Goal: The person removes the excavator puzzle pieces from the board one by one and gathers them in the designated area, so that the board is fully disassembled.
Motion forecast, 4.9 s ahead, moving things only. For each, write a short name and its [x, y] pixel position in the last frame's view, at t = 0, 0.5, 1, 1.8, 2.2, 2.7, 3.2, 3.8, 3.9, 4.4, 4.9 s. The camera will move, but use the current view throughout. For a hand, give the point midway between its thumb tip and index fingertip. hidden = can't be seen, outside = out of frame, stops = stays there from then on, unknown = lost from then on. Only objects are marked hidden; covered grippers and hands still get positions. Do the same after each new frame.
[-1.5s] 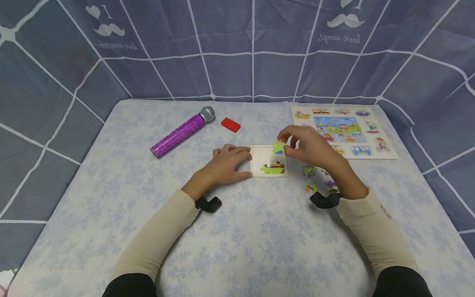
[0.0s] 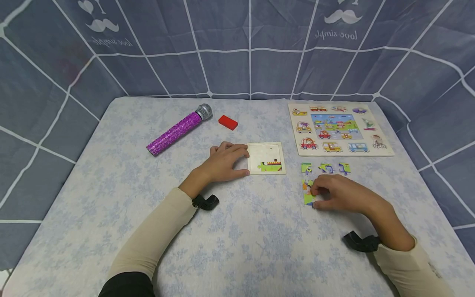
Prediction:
green puzzle edge piece with tabs: [265, 167] [265, 167] [265, 167] [264, 167] [266, 167] [266, 167] [267, 164] [330, 190] [332, 197] stops
right hand: [312, 203] [313, 204] [312, 200] [261, 170] [261, 170] [265, 167] [266, 162] [330, 191] [334, 198] [333, 206] [323, 186]

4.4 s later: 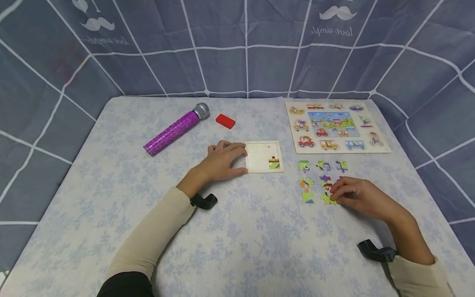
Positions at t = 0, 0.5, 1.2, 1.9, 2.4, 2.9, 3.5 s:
green and orange puzzle corner piece: [274, 163] [274, 163] [274, 163] [274, 163] [273, 163] [304, 160] [350, 197]
right hand: [331, 203] [320, 183] [271, 166] [272, 165] [271, 164] [303, 160] [352, 205]

